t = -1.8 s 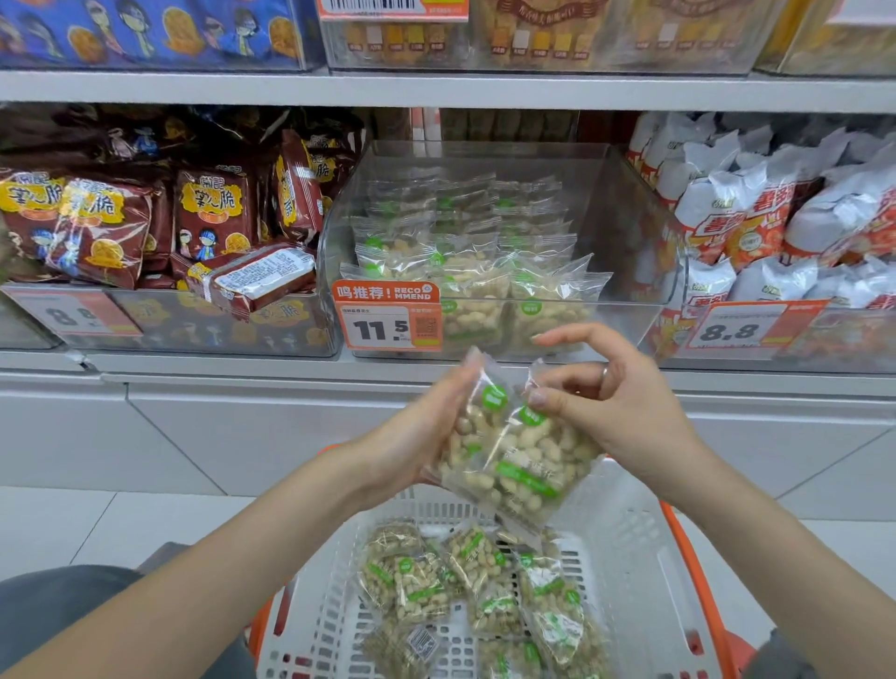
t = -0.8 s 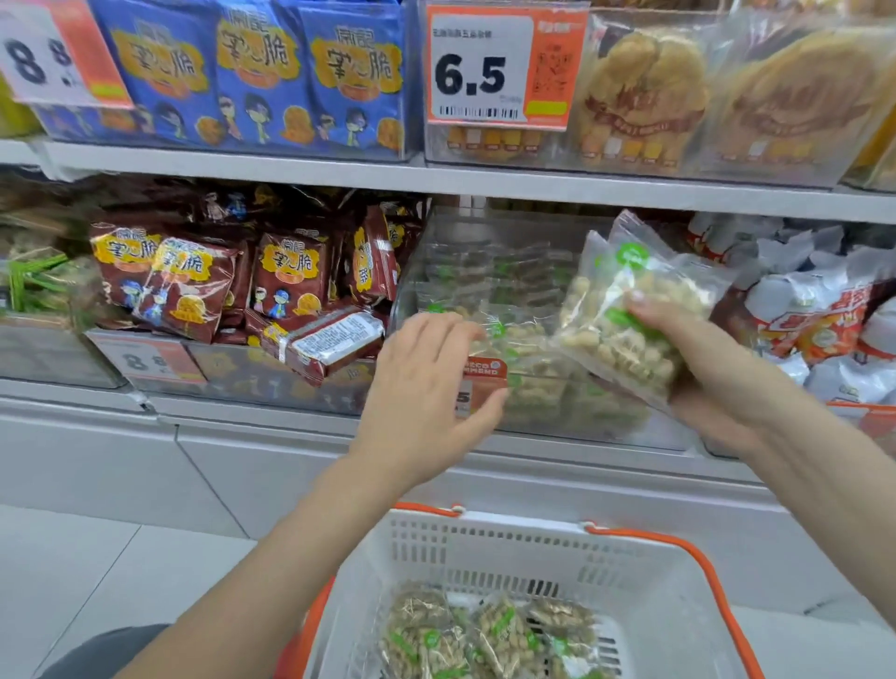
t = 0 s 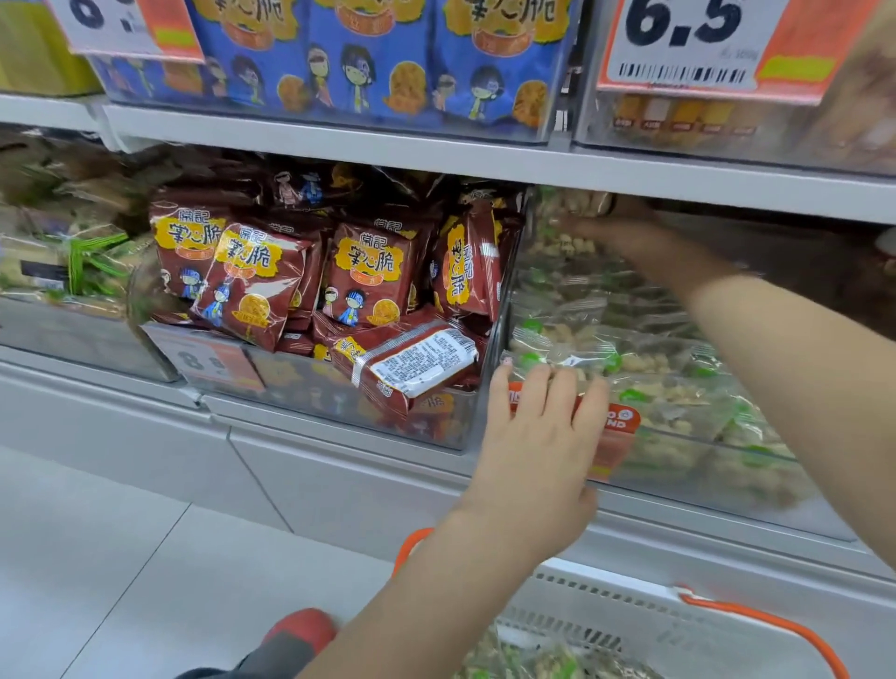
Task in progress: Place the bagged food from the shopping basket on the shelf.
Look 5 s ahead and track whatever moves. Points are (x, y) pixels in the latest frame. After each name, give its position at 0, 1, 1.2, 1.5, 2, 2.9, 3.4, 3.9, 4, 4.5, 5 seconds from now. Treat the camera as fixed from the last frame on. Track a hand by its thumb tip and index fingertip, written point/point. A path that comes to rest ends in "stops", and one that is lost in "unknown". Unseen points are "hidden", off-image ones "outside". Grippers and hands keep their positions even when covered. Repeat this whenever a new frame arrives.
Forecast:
clear peanut bag with green label: outside outside outside outside outside outside outside outside outside outside (779, 630)
clear peanut bag with green label: outside outside outside outside outside outside outside (724, 664) (794, 662) (838, 603) (763, 571)
left hand: (578, 497)/(582, 389) (566, 478)/(583, 382) (564, 474)/(583, 380) (568, 480)/(587, 382) (577, 467)/(606, 410) outside outside (575, 623)/(620, 601) (621, 609)/(675, 618) (636, 611)/(751, 560) (753, 619)/(718, 534)
right hand: (548, 217)/(586, 200) (569, 237)/(611, 201) (571, 238)/(609, 202) (567, 240)/(608, 205) (624, 315)/(661, 263) outside outside outside outside outside/(822, 591) (840, 583)/(733, 560)

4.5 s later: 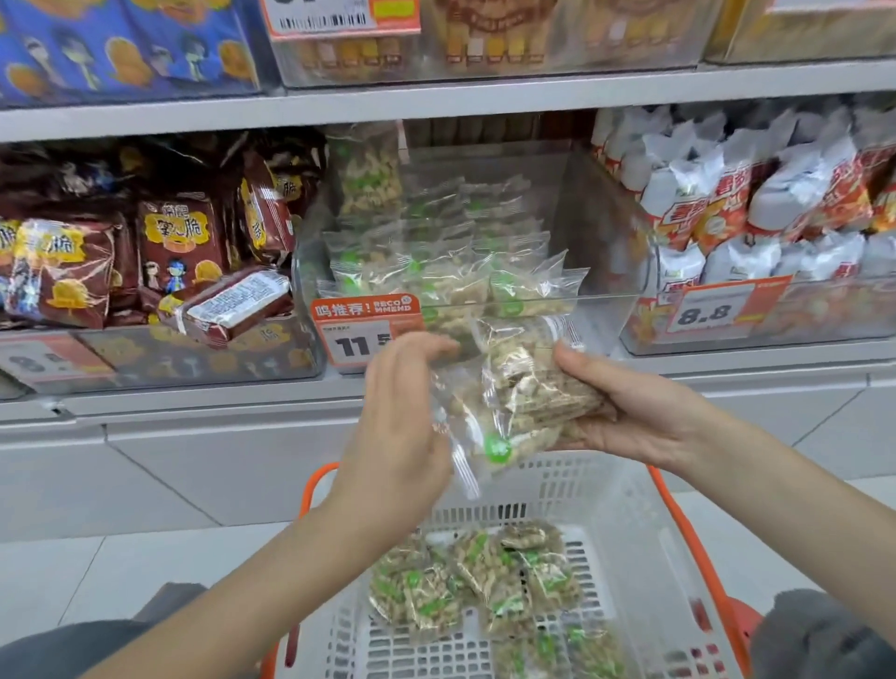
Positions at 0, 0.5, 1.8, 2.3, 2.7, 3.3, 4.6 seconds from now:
clear peanut bag with green label: (483, 420) (479, 388) (474, 400) (508, 411) (513, 427) (515, 398) (355, 186)
clear peanut bag with green label: (539, 371) (533, 384) (493, 405) (526, 415) (521, 431) (524, 401) (360, 194)
left hand: (413, 417)/(461, 352) (500, 403)/(487, 363) (496, 384)/(498, 380) (519, 493)/(501, 399) (529, 512)/(499, 409) (543, 472)/(506, 384) (429, 333)/(411, 325)
right hand: (571, 360)/(518, 363) (548, 362)/(500, 378) (504, 446)/(479, 366) (511, 463)/(507, 372) (495, 473)/(509, 400) (489, 448)/(511, 373) (312, 203)/(386, 174)

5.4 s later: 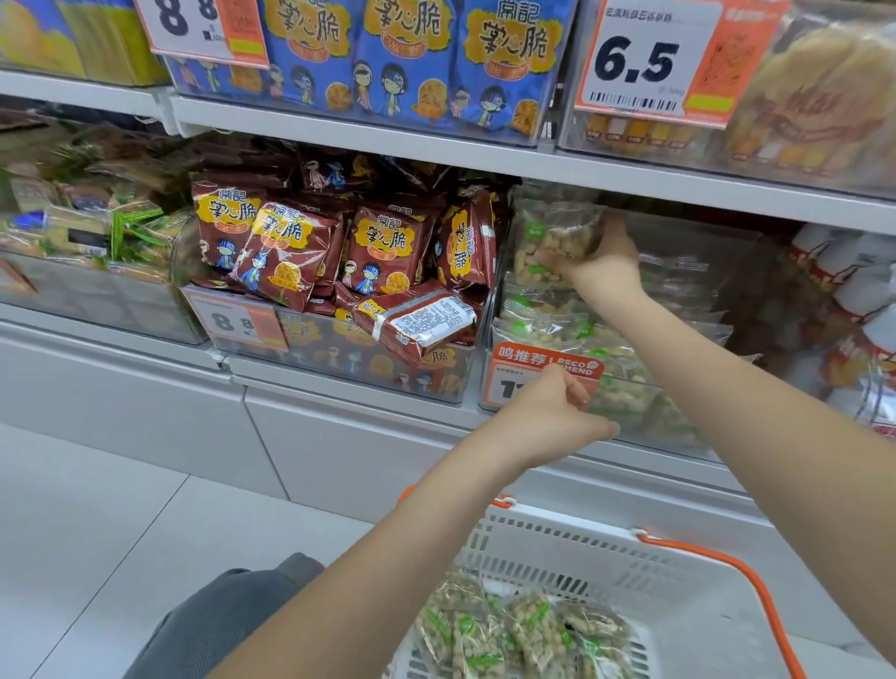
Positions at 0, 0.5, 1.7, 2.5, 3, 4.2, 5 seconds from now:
clear peanut bag with green label: (456, 589) (456, 589) (454, 593) (676, 566) (618, 502) (633, 521) (628, 579)
clear peanut bag with green label: (536, 627) (536, 627) (538, 618) (741, 545) (677, 505) (654, 511) (668, 602)
left hand: (622, 416)/(590, 396) (601, 443)/(576, 414) (476, 619)/(471, 580) (666, 570)/(718, 540) (666, 550)/(652, 515) (621, 471)/(632, 473) (632, 521)/(651, 542)
right hand: (536, 249)/(595, 220) (559, 279)/(611, 266) (545, 637)/(559, 604) (758, 556)/(696, 556) (716, 514)/(667, 512) (716, 574)/(690, 511) (717, 575)/(696, 588)

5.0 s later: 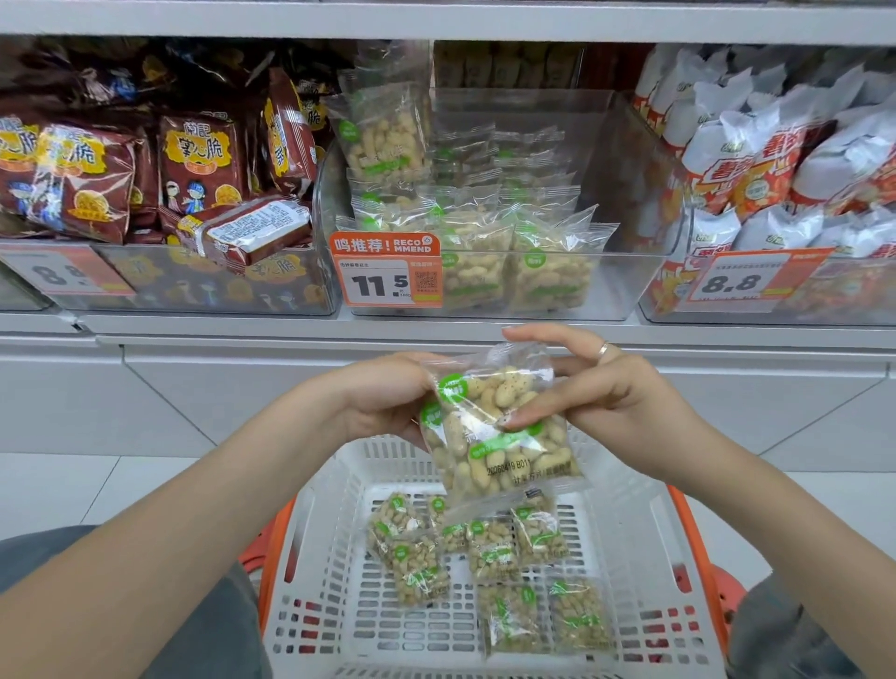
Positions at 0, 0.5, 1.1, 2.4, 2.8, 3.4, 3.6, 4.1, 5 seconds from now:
clear peanut bag with green label: (476, 427) (501, 417) (518, 402) (411, 131) (387, 162) (374, 167) stops
clear peanut bag with green label: (501, 434) (526, 427) (526, 405) (414, 137) (389, 168) (374, 177) stops
clear peanut bag with green label: (419, 570) (419, 570) (419, 570) (419, 570) (419, 570) (419, 570) (419, 570) (419, 570) (430, 549)
left hand: (480, 378)/(495, 392) (510, 419)/(524, 394) (547, 475)/(521, 391) (402, 354)/(390, 296) (393, 343)/(384, 288) (390, 329)/(380, 276) (390, 355)/(392, 313) (401, 546)/(394, 528) (436, 551)/(421, 553)
right hand: (538, 400)/(501, 409) (563, 397)/(511, 388) (498, 433)/(507, 362) (367, 149)/(420, 110) (364, 171)/(451, 122) (385, 171)/(433, 148) (411, 195)/(448, 169) (490, 542)/(504, 518) (469, 557)/(516, 524)

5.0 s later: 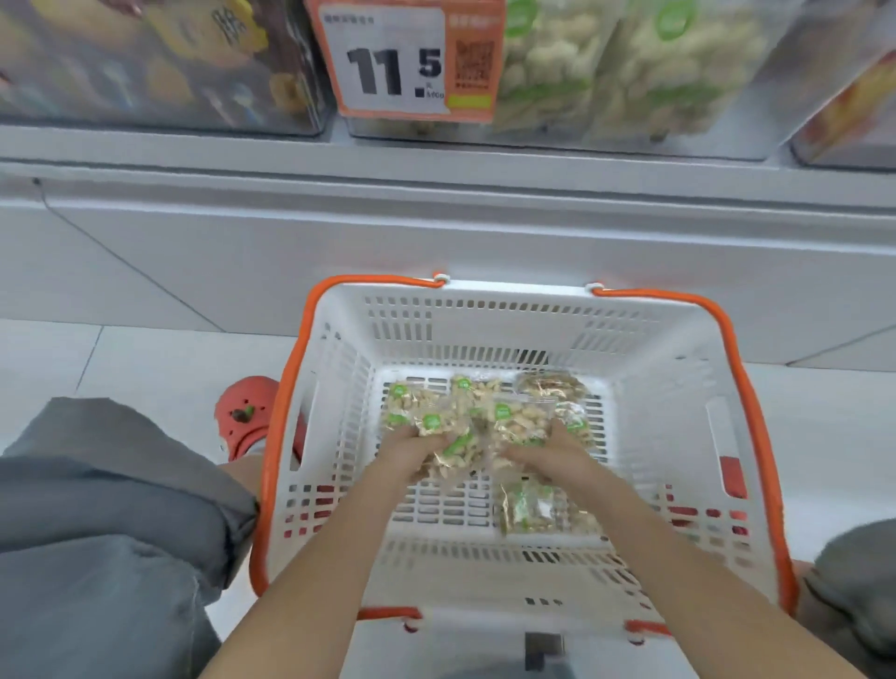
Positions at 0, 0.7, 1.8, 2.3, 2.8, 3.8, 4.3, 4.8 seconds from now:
clear peanut bag with green label: (448, 437) (544, 235) (750, 150) outside outside outside outside outside
clear peanut bag with green label: (518, 431) (627, 227) (771, 157) outside outside outside outside outside
left hand: (456, 441)/(439, 441) (511, 140)/(547, 214) (727, 303)/(729, 112) (783, 65)/outside (562, 86)/(553, 10) (549, 59)/(558, 11) (558, 71)/(568, 23) (540, 75)/(568, 23)
right hand: (493, 450)/(542, 415) (646, 190)/(603, 185) (848, 78)/(742, 58) outside outside outside outside outside

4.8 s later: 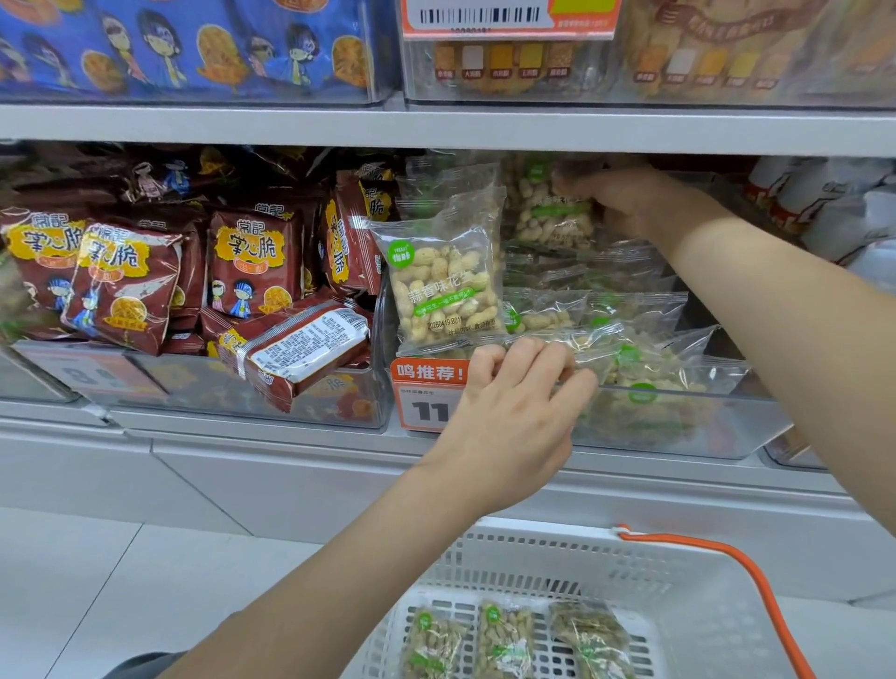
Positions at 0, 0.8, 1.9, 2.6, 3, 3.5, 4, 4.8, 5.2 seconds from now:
clear peanut bag with green label: (434, 645) (434, 645) (434, 645) (433, 647) (442, 658) (481, 586) (505, 521) (598, 533) (646, 571)
clear peanut bag with green label: (585, 622) (585, 622) (585, 622) (585, 622) (567, 625) (592, 635) (670, 554) (624, 554) (675, 597)
left hand: (550, 417)/(568, 391) (548, 419)/(567, 391) (549, 478)/(559, 445) outside/(407, 645) (464, 676)/(436, 663) (518, 577)/(471, 527) (493, 481)/(509, 481) outside/(600, 507) outside/(619, 554)
right hand: (542, 183)/(555, 165) (539, 175)/(569, 157) (601, 307)/(646, 235) outside/(624, 608) (583, 639)/(574, 607) (600, 634)/(601, 649) (717, 591)/(660, 530) (668, 626)/(656, 576) outside/(611, 512)

